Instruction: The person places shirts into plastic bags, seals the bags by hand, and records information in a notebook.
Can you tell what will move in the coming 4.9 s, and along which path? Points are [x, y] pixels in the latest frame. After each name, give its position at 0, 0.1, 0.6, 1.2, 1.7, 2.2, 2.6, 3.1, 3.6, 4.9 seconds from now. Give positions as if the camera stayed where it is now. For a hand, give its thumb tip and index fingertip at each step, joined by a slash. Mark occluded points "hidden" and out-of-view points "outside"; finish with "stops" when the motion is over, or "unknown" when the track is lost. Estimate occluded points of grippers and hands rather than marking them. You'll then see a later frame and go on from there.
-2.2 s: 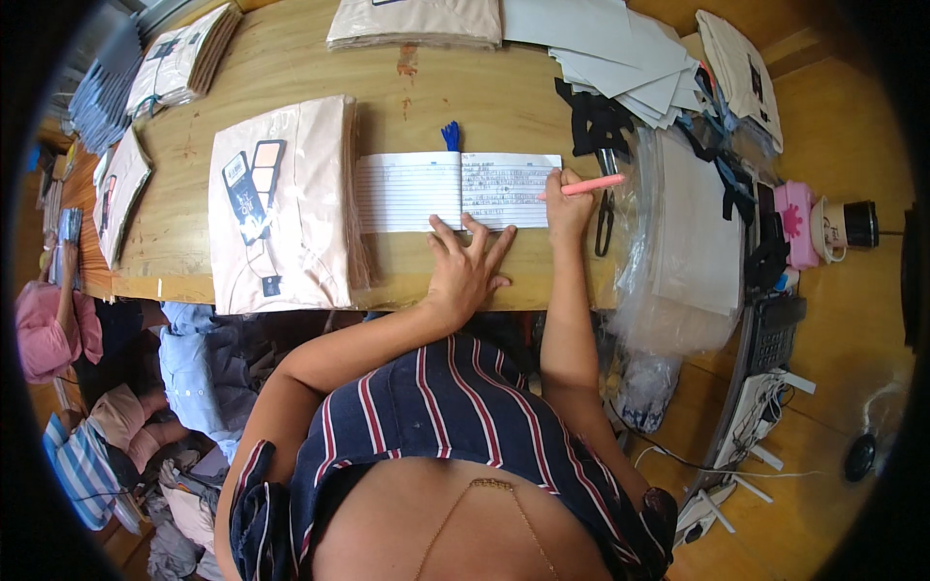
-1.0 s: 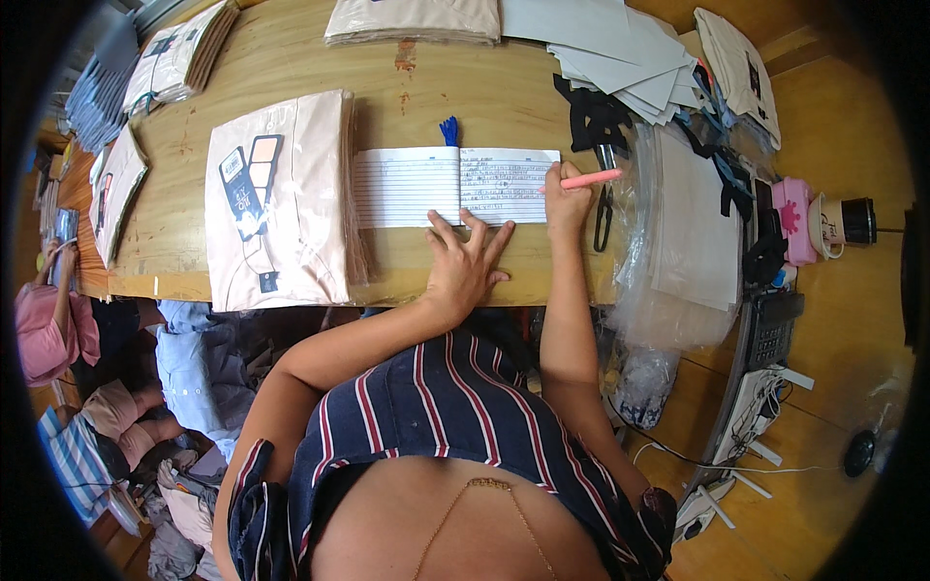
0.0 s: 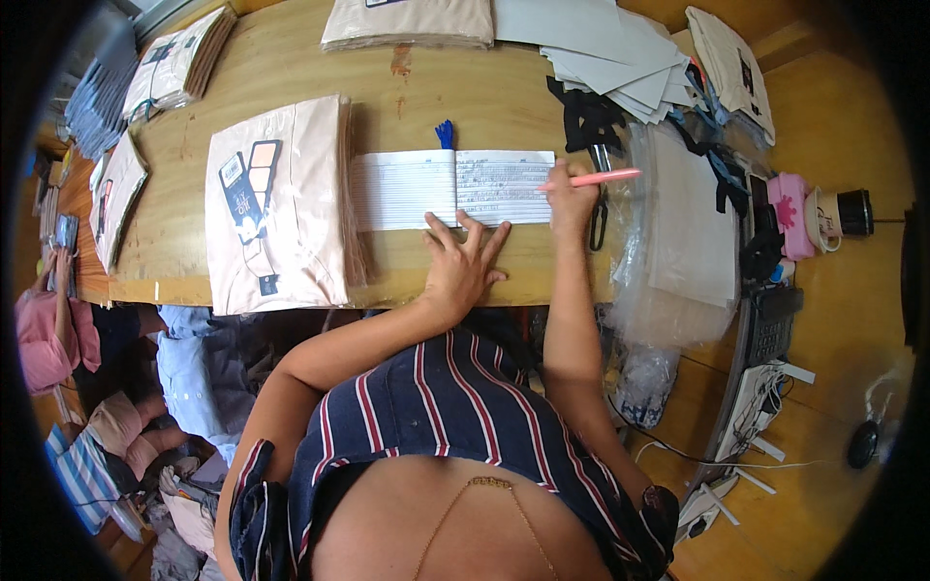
pink pen: [591, 179] [601, 168] [545, 175] [478, 186] [514, 218] [526, 152] hidden hidden hidden hidden
notebook with yellow cover: [455, 189] [455, 189] [455, 189] [452, 179] [533, 168] [574, 145] stops
large stack of bagged beige shirts: [280, 206] [280, 206] [280, 206] [280, 206] [280, 206] [299, 197] [330, 165] [316, 179] stops
bundle of bagged shirts tied with blue strip: [179, 64] [179, 64] [179, 64] [179, 64] [179, 64] [179, 64] [179, 64] [183, 64] [176, 71] [322, 502]
left hand: [501, 274]/[509, 221] [501, 274]/[509, 222] [465, 296]/[457, 243] [447, 235]/[430, 210] [500, 295]/[502, 246] [228, 246]/[215, 240] [268, 211]/[261, 181] [175, 75]/[185, 77] [161, 81]/[172, 80] [351, 542]/[341, 523]
right hand: [559, 161]/[558, 177] [561, 160]/[570, 163] [529, 145]/[532, 122] [495, 147]/[510, 122] [527, 202]/[519, 174] [398, 193]/[405, 162] [394, 195]/[418, 146] [498, 274]/[513, 250] [493, 276]/[508, 252] [292, 496]/[280, 482]

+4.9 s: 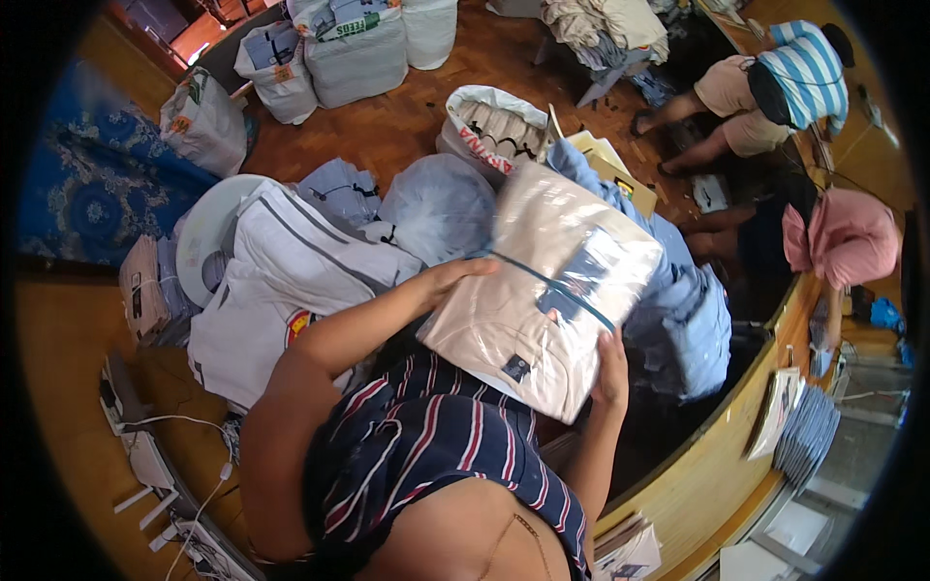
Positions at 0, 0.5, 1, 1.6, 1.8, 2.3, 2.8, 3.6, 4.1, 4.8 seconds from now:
large stack of bagged beige shirts: [628, 550] [628, 550] [628, 550] [628, 550] [628, 550] [628, 550] [628, 550] [609, 563] stops
bundle of bagged shirts tied with blue strip: [542, 288] [372, 120] [416, 151] [416, 151] [416, 151] [416, 151] hidden hidden hidden hidden
left hand: [494, 266]/[512, 276] [348, 130]/[356, 132] [432, 221]/[432, 227] outside outside outside outside [622, 521]/[636, 518] [691, 475]/[700, 464] [765, 395]/[763, 385]
right hand: [599, 341]/[605, 314] [545, 366]/[569, 348] [515, 419]/[531, 412] [466, 463]/[470, 462] [441, 475]/[443, 474] [476, 452]/[480, 449] [466, 444]/[467, 442] outside [519, 580]/outside [501, 575]/outside

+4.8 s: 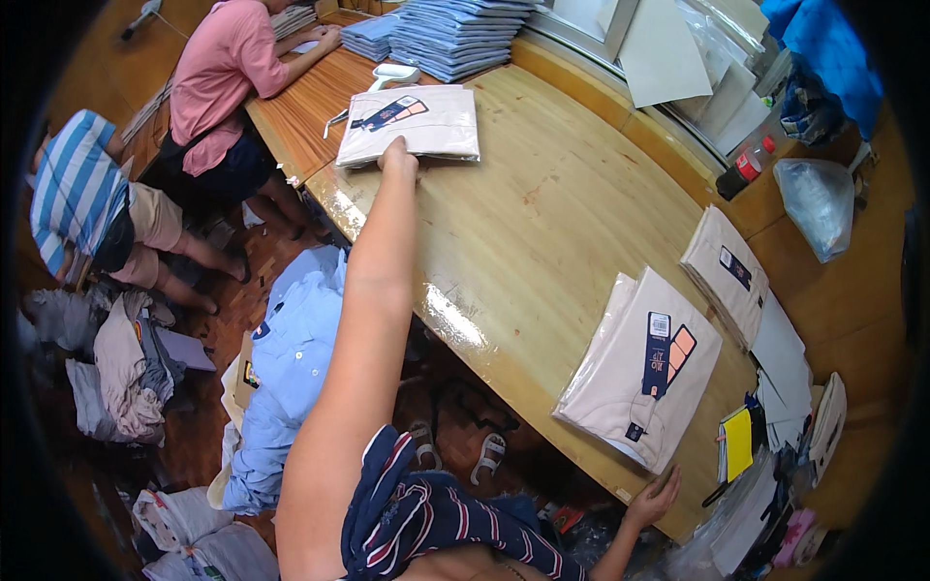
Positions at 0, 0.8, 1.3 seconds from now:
small stack of bagged beige shirts: [410, 125] [515, 262] [529, 283]
left hand: [402, 134]/[393, 138] [469, 226]/[465, 228] [462, 338]/[462, 293]
right hand: [661, 479]/[678, 468] [658, 478]/[677, 464] [619, 489]/[631, 471]

